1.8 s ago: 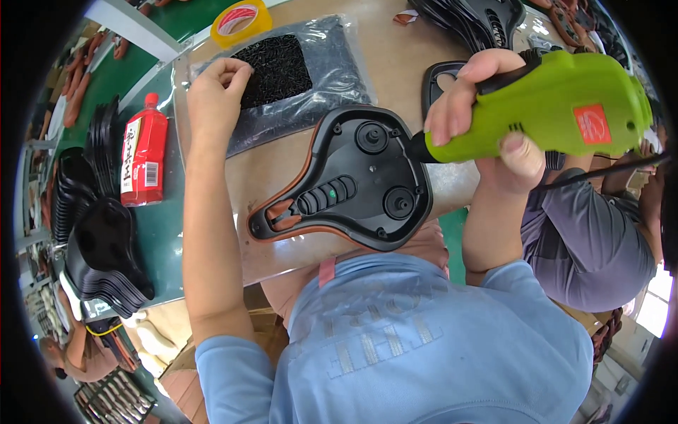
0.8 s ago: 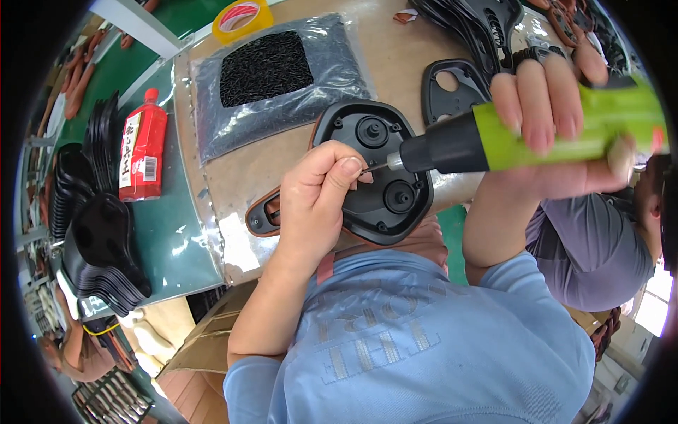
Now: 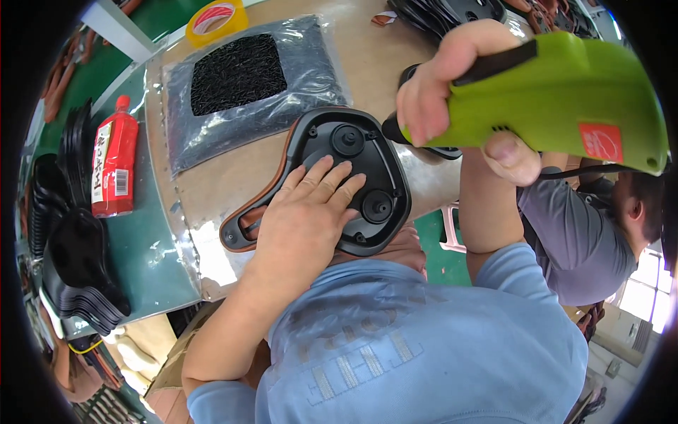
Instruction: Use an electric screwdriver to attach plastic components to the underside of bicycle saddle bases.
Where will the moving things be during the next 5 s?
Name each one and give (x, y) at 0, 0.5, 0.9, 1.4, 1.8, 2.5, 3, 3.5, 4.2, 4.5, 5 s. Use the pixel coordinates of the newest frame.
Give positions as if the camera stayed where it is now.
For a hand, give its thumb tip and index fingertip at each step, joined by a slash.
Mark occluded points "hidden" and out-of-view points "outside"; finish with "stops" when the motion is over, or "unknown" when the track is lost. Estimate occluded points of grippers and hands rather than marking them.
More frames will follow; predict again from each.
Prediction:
green electric screwdriver: (535, 101) (492, 55) (459, 28) (441, 31) (537, 104) (534, 91) (555, 125) (558, 193) (565, 218) (549, 235) (539, 208)
small bunch of black screws: hidden hidden hidden hidden hidden (235, 91) (286, 129) (365, 195) (317, 176) (310, 176) (333, 186)
left hand: (351, 213)/(356, 178) (352, 214)/(361, 178) (343, 208)/(357, 177) (347, 210)/(360, 173) (295, 105)/(294, 100) (240, 72)/(238, 74) (311, 142)/(311, 132) (354, 205)/(360, 189) (313, 149)/(330, 160) (303, 147)/(320, 162) (332, 156)/(343, 173)
right hand: (515, 182)/(459, 54) (510, 131)/(430, 55) (429, 69)/(376, 37) (403, 90)/(354, 53) (520, 191)/(432, 95) (575, 112)/(499, 35) (629, 160)/(585, 61) (638, 260)/(633, 160) (547, 282)/(528, 175) (523, 306)/(512, 182) (474, 277)/(450, 184)

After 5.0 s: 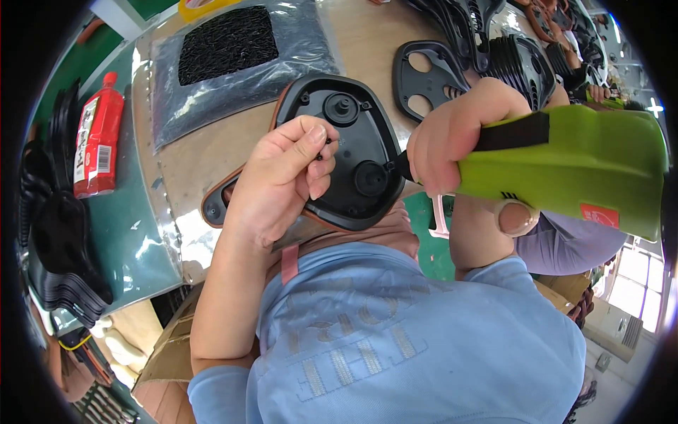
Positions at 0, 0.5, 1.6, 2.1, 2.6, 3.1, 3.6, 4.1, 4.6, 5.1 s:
green electric screwdriver: (546, 164) (548, 119) (440, 19) outside (470, 5) (485, 56) (530, 88) (526, 275) (519, 299) (503, 324)
brown saddle with black plastic cover: (339, 159) (339, 159) (339, 159) (339, 159) (339, 159) (339, 159) (339, 159) (324, 156) stops
small bunch of black screws: (321, 153) (313, 150) (323, 174) (297, 154) (304, 148) (306, 152) hidden hidden hidden hidden
left hand: (320, 121)/(331, 139) (310, 120)/(323, 143) (337, 151)/(334, 158) (336, 150)/(338, 146) (292, 135)/(297, 124) (301, 136)/(303, 127) (263, 56)/(282, 52) (302, 116)/(277, 84) (304, 114)/(282, 87) (303, 115)/(280, 90)
right hand: (478, 244)/(449, 139) (641, 206)/(629, 93) (473, 148)/outside outside (589, 16)/outside (608, 84)/outside (634, 175)/(591, 20) (547, 362)/(431, 214) (500, 371)/(444, 288) (479, 380)/(432, 296)

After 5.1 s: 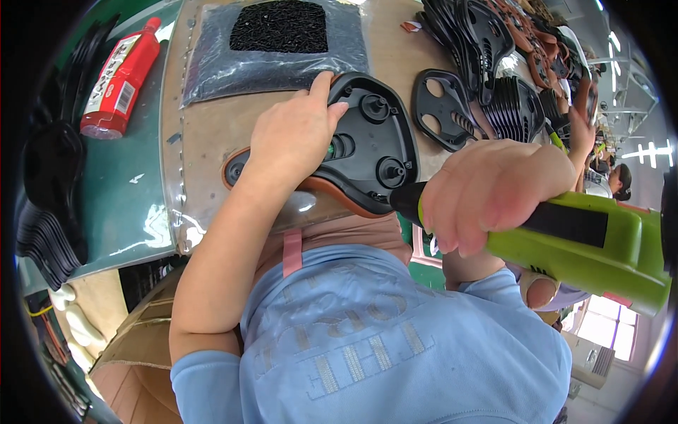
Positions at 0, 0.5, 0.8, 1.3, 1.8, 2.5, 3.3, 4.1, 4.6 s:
green electric screwdriver: (546, 235) (540, 219) (540, 219) (531, 231) (433, 228) (444, 179) (452, 56) (457, 74) (461, 66)
brown saddle with black plastic cover: (345, 148) (346, 148) (346, 148) (347, 151) (354, 133) (386, 131) outside hidden hidden
left hand: (342, 107)/(323, 81) (342, 108)/(324, 79) (342, 108)/(325, 82) (340, 110)/(323, 83) (329, 118)/(321, 81) (326, 103)/(330, 65) outside outside outside
right hand: (524, 310)/(504, 210) (547, 301)/(529, 210) (548, 299)/(533, 209) (513, 313)/(485, 227) (391, 260)/(375, 182) (416, 279)/(400, 179) (421, 67)/(407, 32) (430, 84)/(407, 59) (445, 75)/(420, 51)

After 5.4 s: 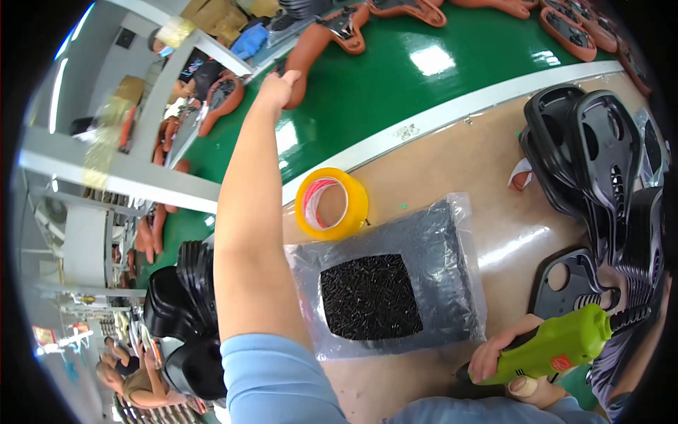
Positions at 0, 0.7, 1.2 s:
green electric screwdriver: (542, 348) (601, 393) outside
brown saddle with bare black base: (301, 64) (441, 389) (437, 390)
left hand: (298, 70)/(280, 76) (390, 420)/(403, 396) (373, 384)/(385, 364)

